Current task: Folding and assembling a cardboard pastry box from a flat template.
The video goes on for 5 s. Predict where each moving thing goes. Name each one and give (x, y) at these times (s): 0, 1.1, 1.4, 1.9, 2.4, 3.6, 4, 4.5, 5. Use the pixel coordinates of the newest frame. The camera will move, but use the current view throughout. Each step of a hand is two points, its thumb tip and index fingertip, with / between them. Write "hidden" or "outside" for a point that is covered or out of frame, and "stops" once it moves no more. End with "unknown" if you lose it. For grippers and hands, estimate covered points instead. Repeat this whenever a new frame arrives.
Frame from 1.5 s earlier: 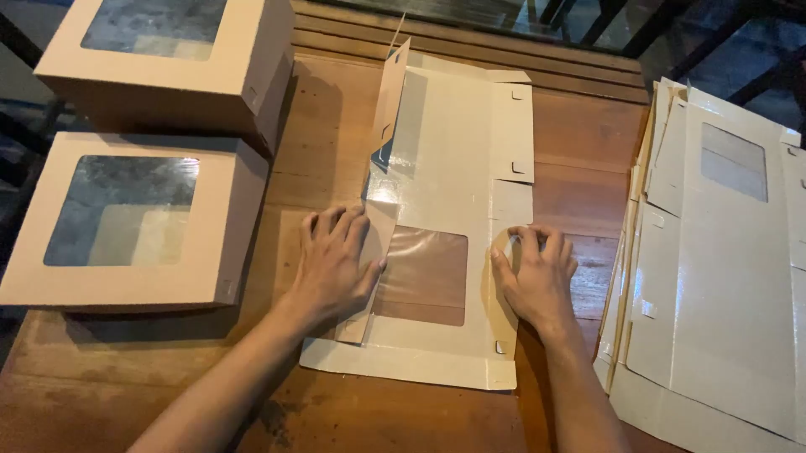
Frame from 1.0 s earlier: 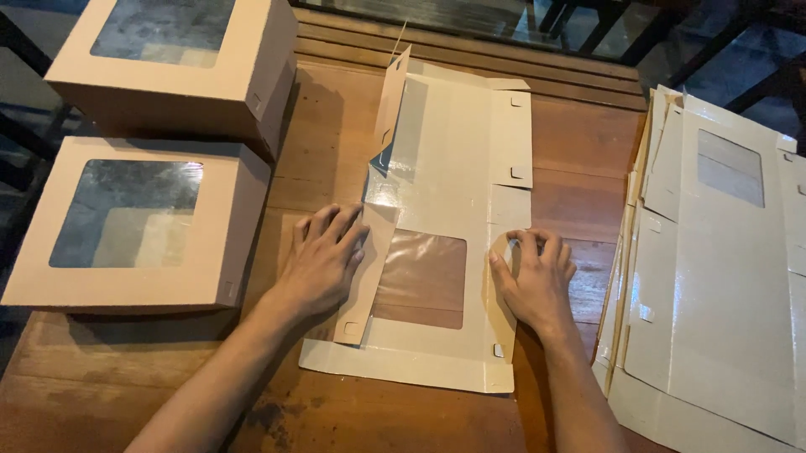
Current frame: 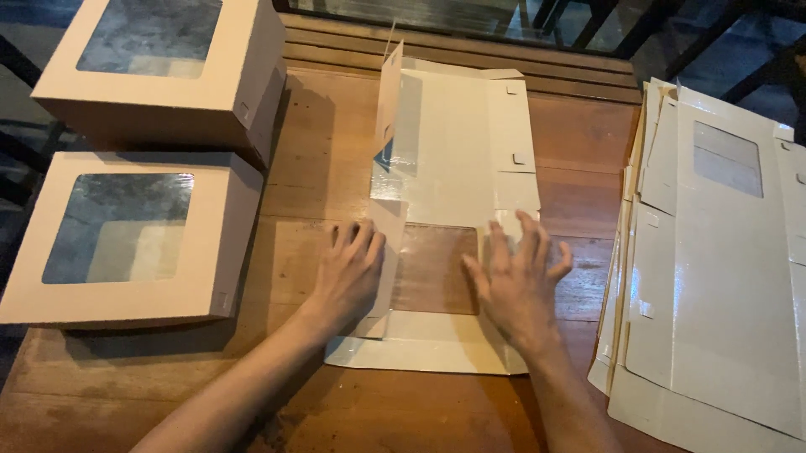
flat cardboard box template with window: (447, 208) (471, 197) stops
left hand: (380, 253)/(379, 245) (409, 260)/(400, 238) (410, 262)/(397, 237) (411, 261)/(402, 231) (409, 259)/(398, 231) (426, 265)/(403, 232) (428, 261)/(405, 231) (427, 276)/(403, 229) (430, 299)/(408, 268)
right hand: (467, 256)/(495, 226) (403, 304)/(417, 251) (403, 304)/(417, 251) (403, 305)/(418, 260) (405, 306)/(411, 279) (412, 372)/(398, 328) (417, 365)/(402, 334) (430, 358)/(406, 311) (459, 316)/(447, 244)

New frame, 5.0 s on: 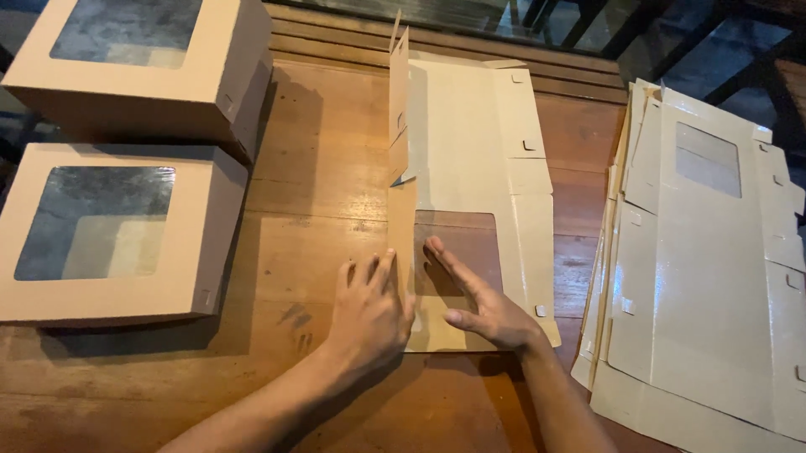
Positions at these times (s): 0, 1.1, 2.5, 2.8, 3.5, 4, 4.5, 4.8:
flat cardboard box template with window: (461, 195) (453, 186) (433, 209) (436, 210) (437, 217) stops
left hand: (416, 297)/(395, 265) (351, 241)/(343, 208) (377, 267)/(362, 220) (394, 272)/(384, 235) (377, 256)/(376, 229) (359, 269)/(377, 231) (372, 273)/(375, 229) (374, 269)/(377, 230)
right hand: (444, 313)/(433, 241) (515, 236)/(541, 221) (474, 279)/(523, 233) (412, 307)/(442, 241) (364, 331)/(374, 269) (362, 332)/(376, 272) (367, 336)/(361, 288) (364, 336)/(365, 300)

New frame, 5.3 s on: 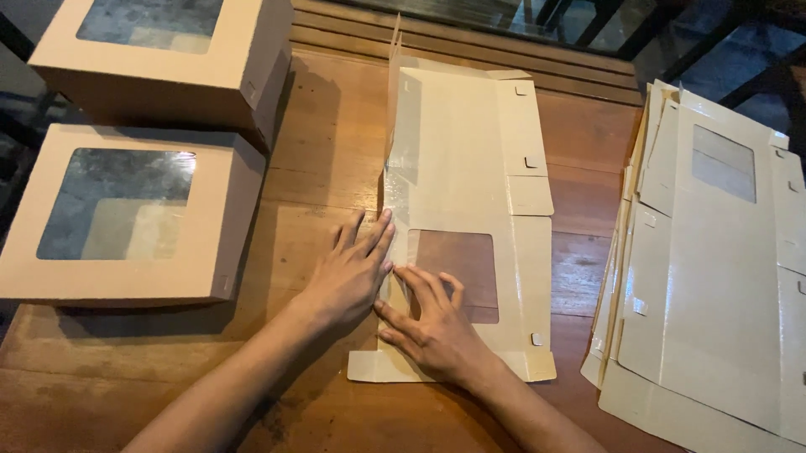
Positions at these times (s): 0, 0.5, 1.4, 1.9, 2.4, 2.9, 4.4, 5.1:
flat cardboard box template with window: (456, 214) (455, 215) (455, 216) (454, 215) (460, 206) (460, 188) (450, 168) (464, 181)
left hand: (392, 262)/(393, 224) (392, 265)/(392, 226) (388, 264)/(391, 224) (391, 257)/(390, 223) (375, 230)/(381, 222) (363, 243)/(357, 203) (372, 269)/(374, 264) (409, 301)/(410, 299)
right hand: (381, 333)/(371, 303) (382, 350)/(369, 318) (389, 384)/(370, 345) (395, 395)/(374, 338) (404, 367)/(405, 343) (418, 346)/(423, 328) (451, 299)/(435, 281) (433, 302)/(427, 299)

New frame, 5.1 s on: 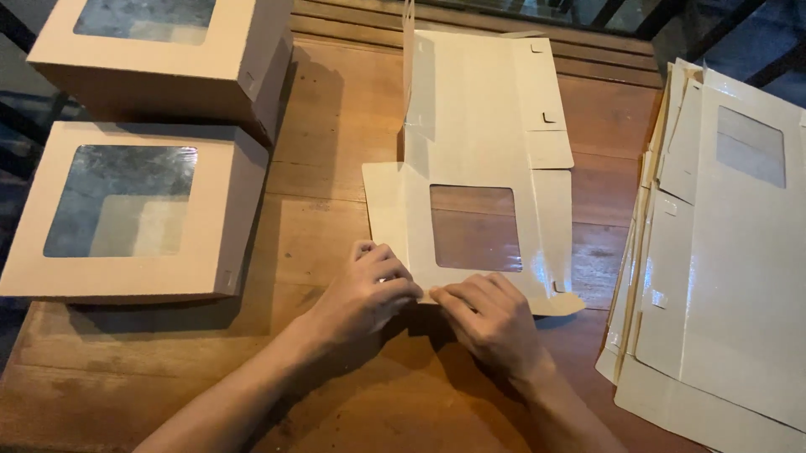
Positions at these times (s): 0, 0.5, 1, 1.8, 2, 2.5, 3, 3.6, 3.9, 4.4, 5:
flat cardboard box template with window: (472, 170) (471, 169) (470, 166) (474, 168) (474, 168) (473, 169) (466, 168) (462, 166) (459, 156) (465, 155) (454, 159)
left hand: (417, 296)/(417, 293) (429, 294)/(417, 290) (426, 315)/(397, 299) (420, 297)/(403, 313) (422, 294)/(408, 320) (431, 303)/(421, 332) (400, 286)/(406, 324) (398, 267)/(384, 312) (388, 244)/(366, 289) (387, 244)/(374, 291) (341, 217)/(344, 209)
right hand: (441, 297)/(435, 293) (439, 295)/(436, 292) (441, 289)/(441, 290) (453, 289)/(456, 291) (460, 284)/(452, 298) (435, 293)/(446, 295) (409, 311)/(418, 279) (430, 292)/(420, 273) (492, 258)/(514, 236) (531, 234)/(572, 203) (532, 244)/(551, 207)

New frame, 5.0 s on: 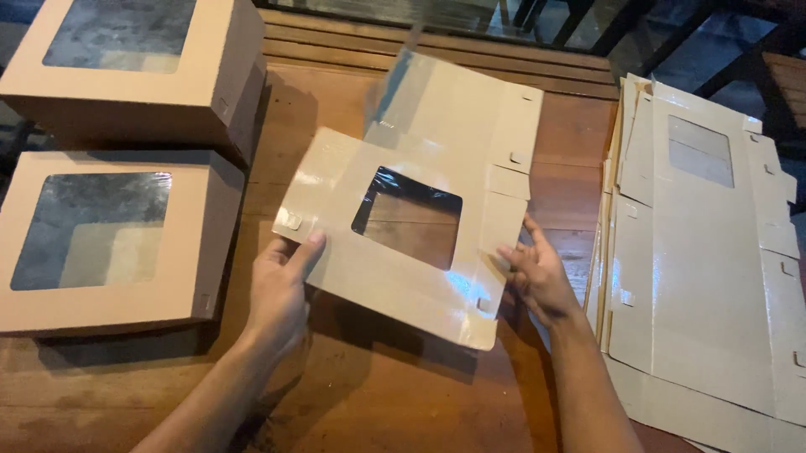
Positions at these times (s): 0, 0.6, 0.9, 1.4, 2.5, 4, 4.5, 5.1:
flat cardboard box template with window: (426, 174) (400, 237) (467, 214) (501, 185) (488, 204) (488, 224) stops
left hand: (318, 234)/(321, 227) (147, 279)/(154, 308) (219, 223)/(240, 195) (355, 255)/(323, 200) (350, 257)/(336, 236) (346, 250)/(319, 237) (370, 277)/(338, 250) (390, 323)/(339, 257)
right hand: (505, 251)/(521, 215) (542, 216)/(510, 214) (610, 217)/(604, 227) (623, 227)/(702, 247) (460, 287)/(462, 276) (437, 270)/(423, 263) (423, 276)/(424, 256) (424, 276)/(422, 258)

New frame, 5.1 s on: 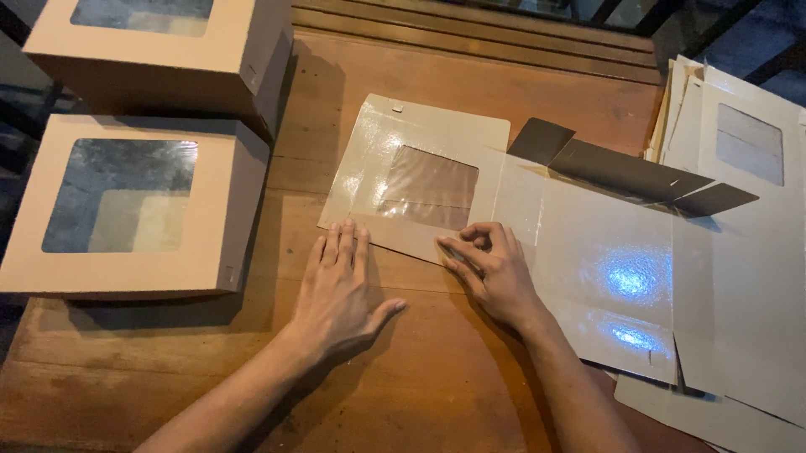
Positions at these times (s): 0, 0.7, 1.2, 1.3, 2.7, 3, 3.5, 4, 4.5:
left hand: (411, 306)/(362, 236) (402, 290)/(358, 241) (397, 293)/(338, 236) (397, 294)/(338, 236) (429, 303)/(384, 251) (435, 317)/(387, 251) (422, 306)/(383, 240) (424, 307)/(386, 253) (425, 306)/(387, 254)

